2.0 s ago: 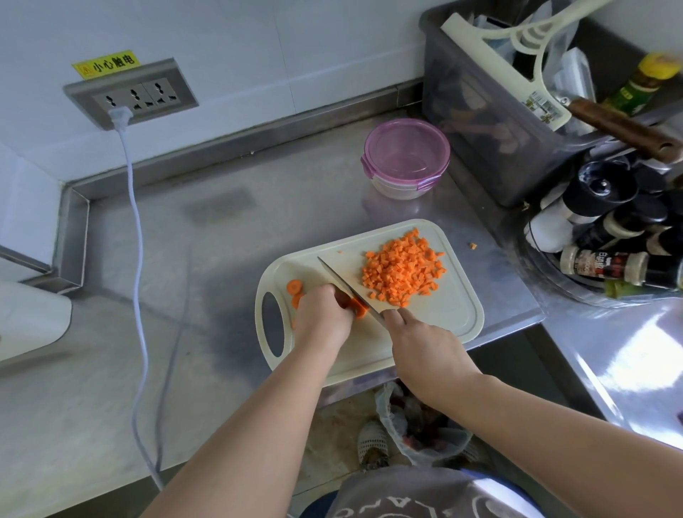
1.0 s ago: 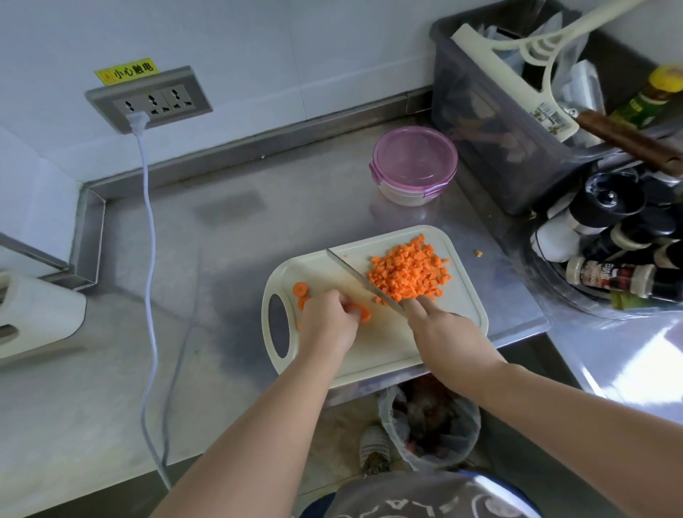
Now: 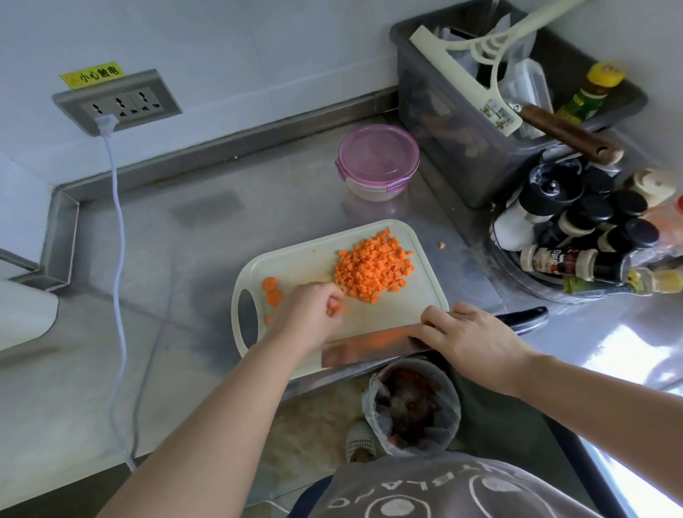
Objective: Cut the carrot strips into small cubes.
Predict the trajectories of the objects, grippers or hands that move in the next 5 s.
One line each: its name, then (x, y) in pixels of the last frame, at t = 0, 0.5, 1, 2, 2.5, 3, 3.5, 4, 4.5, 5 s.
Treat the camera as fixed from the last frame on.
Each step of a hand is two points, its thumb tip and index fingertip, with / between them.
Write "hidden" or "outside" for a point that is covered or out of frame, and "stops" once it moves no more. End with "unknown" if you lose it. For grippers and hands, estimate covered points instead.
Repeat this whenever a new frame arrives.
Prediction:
kitchen knife with black handle: (400, 341) (405, 317) (392, 323) (388, 317) (389, 318) (393, 316) (388, 318) (382, 322) (376, 322) (393, 293)
small bunch of carrot strips: (337, 308) (349, 319) (349, 322) (355, 315) (357, 315) (354, 313) (354, 313) (351, 315) (349, 315) (363, 298)
left hand: (339, 308)/(345, 295) (352, 320)/(352, 315) (348, 323)/(347, 320) (359, 312)/(355, 314) (352, 315)/(350, 313) (360, 309)/(352, 307) (357, 312)/(347, 307) (354, 312)/(347, 314) (351, 312)/(343, 313) (362, 292)/(358, 292)
right hand: (464, 357)/(423, 336) (429, 336)/(424, 332) (427, 348)/(415, 340) (421, 341)/(407, 333) (423, 343)/(407, 330) (422, 338)/(409, 328) (422, 342)/(407, 331) (422, 352)/(403, 336) (430, 357)/(404, 336) (440, 321)/(411, 300)

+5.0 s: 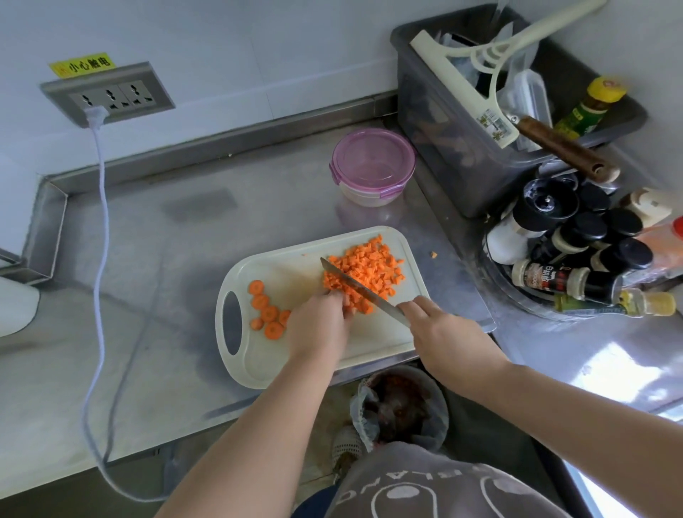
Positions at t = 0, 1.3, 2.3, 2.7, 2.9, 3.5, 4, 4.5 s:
kitchen knife with black handle: (380, 302) (345, 323) (339, 324) (333, 320) (333, 320) (326, 315) stops
left hand: (349, 299)/(346, 300) (319, 309)/(306, 289) (311, 314)/(310, 308) (315, 307)/(305, 302) (318, 307)/(306, 306) (312, 306)/(306, 305) (315, 308)/(305, 305) (310, 312)/(304, 308)
right hand: (426, 333)/(398, 310) (366, 341)/(353, 324) (356, 347)/(347, 329) (360, 356)/(345, 329) (362, 360)/(340, 339) (360, 353)/(343, 327) (358, 355)/(342, 332) (361, 357)/(342, 334)

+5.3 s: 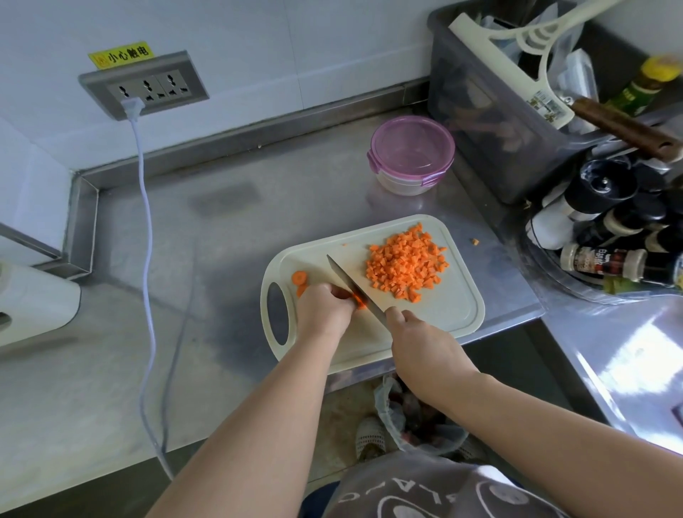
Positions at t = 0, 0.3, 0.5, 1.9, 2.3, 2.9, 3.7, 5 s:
kitchen knife with black handle: (369, 303) (369, 304) (368, 305) (366, 307) (364, 305) (369, 307) (403, 334) (417, 302)
bunch of carrot slices and strips: (359, 301) (358, 302) (358, 303) (355, 304) (356, 304) (363, 315) (375, 332) (378, 316)
left hand: (358, 294)/(351, 295) (357, 295)/(350, 295) (356, 295)/(350, 296) (355, 296)/(352, 296) (354, 295)/(351, 297) (350, 298)/(351, 298) (376, 338)/(376, 309) (385, 313)/(367, 283)
right hand: (407, 343)/(388, 318) (405, 346)/(386, 320) (405, 347)/(385, 321) (400, 345)/(383, 322) (400, 347)/(382, 322) (400, 342)/(383, 318) (475, 356)/(430, 327) (442, 317)/(440, 322)

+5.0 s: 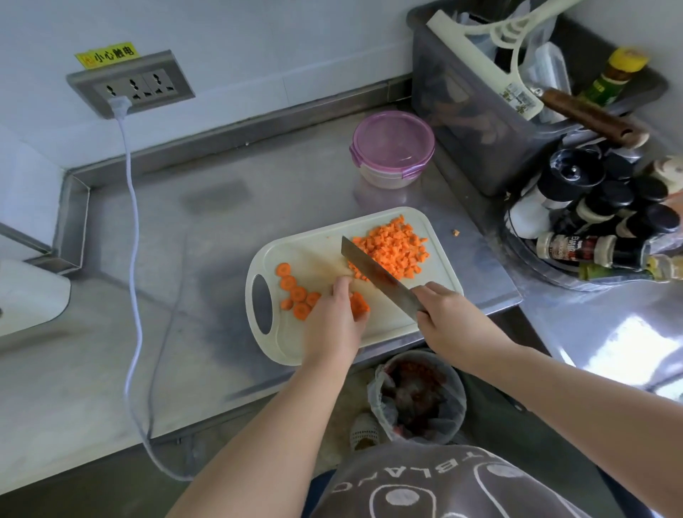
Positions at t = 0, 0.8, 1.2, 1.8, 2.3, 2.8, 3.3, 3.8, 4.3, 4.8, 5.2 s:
kitchen knife with black handle: (395, 289) (384, 296) (381, 297) (377, 299) (372, 297) (383, 290) (376, 296) (370, 296) (383, 277) (396, 254) (391, 266)
bunch of carrot slices and strips: (359, 305) (359, 297) (359, 297) (357, 298) (358, 297) (360, 291) (359, 295) (356, 296) (365, 285) hidden hidden
left hand: (365, 302)/(349, 273) (360, 300)/(352, 284) (362, 300)/(349, 288) (358, 294)/(347, 286) (362, 298)/(351, 290) (366, 295)/(355, 284) (358, 297)/(348, 284) (354, 297)/(348, 288) (366, 287)/(355, 280) (378, 298)/(377, 258) (273, 241)/(290, 221)
right hand: (419, 304)/(417, 309) (406, 311)/(396, 303) (418, 325)/(403, 314) (416, 333)/(396, 314) (415, 329)/(393, 313) (416, 311)/(401, 299) (416, 330)/(397, 311) (415, 329)/(391, 310) (421, 309)/(404, 304) (415, 270)/(417, 273) (435, 294)/(414, 268)

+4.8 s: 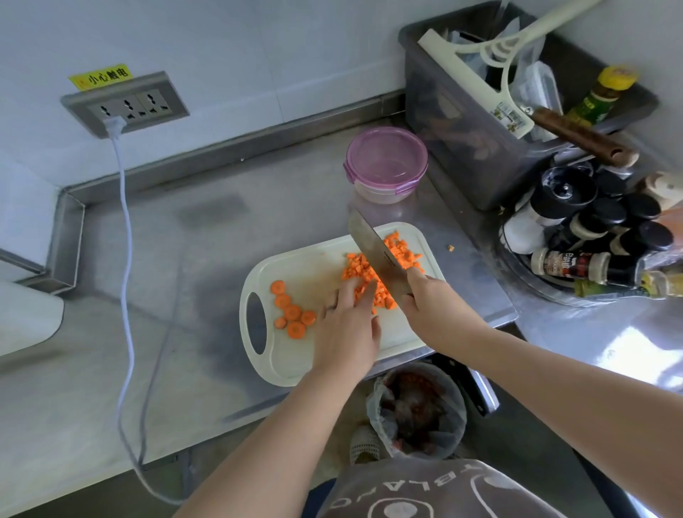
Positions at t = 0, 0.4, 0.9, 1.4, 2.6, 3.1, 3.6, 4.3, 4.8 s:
kitchen knife with black handle: (390, 272) (385, 284) (395, 292) (383, 294) (353, 318) (368, 308) (394, 291) (361, 284) (371, 280)
left hand: (373, 316)/(371, 275) (265, 261)/(283, 240) (346, 257)/(378, 255) (329, 315)/(332, 296) (330, 304)/(321, 303) (336, 301)/(328, 298) (296, 262)/(307, 254) (262, 301)/(277, 282) (272, 295)/(281, 294)
right hand: (409, 288)/(411, 292) (429, 312)/(408, 286) (455, 330)/(425, 299) (408, 309)/(399, 309) (398, 359)/(374, 336) (407, 345)/(384, 325) (454, 340)/(421, 304) (382, 296)/(367, 287) (391, 295)/(375, 290)

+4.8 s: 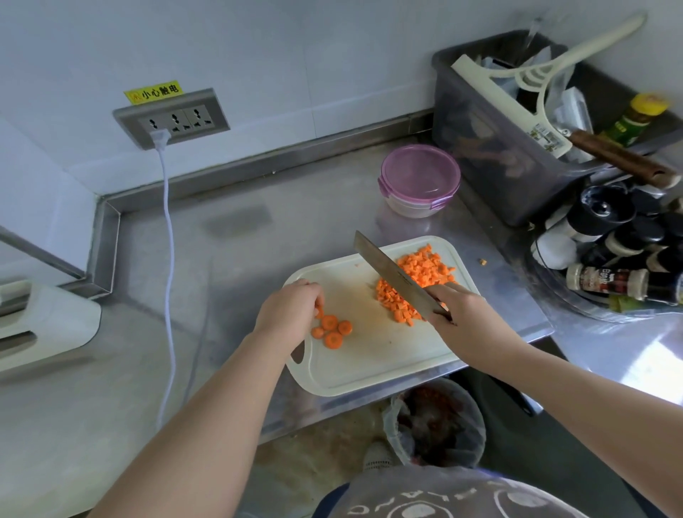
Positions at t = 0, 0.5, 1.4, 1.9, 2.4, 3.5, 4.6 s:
kitchen knife with black handle: (413, 292) (412, 291) (413, 294) (385, 328) (339, 325) (387, 323) (378, 316)
stack of round carrot slices: (326, 320) (337, 329) (333, 343) (309, 328) (291, 350) (363, 316) (368, 319)
left hand: (310, 304)/(319, 304) (333, 314)/(341, 319) (339, 345)/(341, 332) (315, 332)/(317, 319) (298, 349)/(299, 330) (365, 316)/(361, 305) (363, 313)/(369, 316)
right hand: (434, 306)/(417, 302) (436, 306)/(417, 298) (437, 307)/(419, 300) (409, 341)/(395, 328) (358, 343)/(344, 325) (405, 340)/(392, 323) (404, 343)/(392, 328)

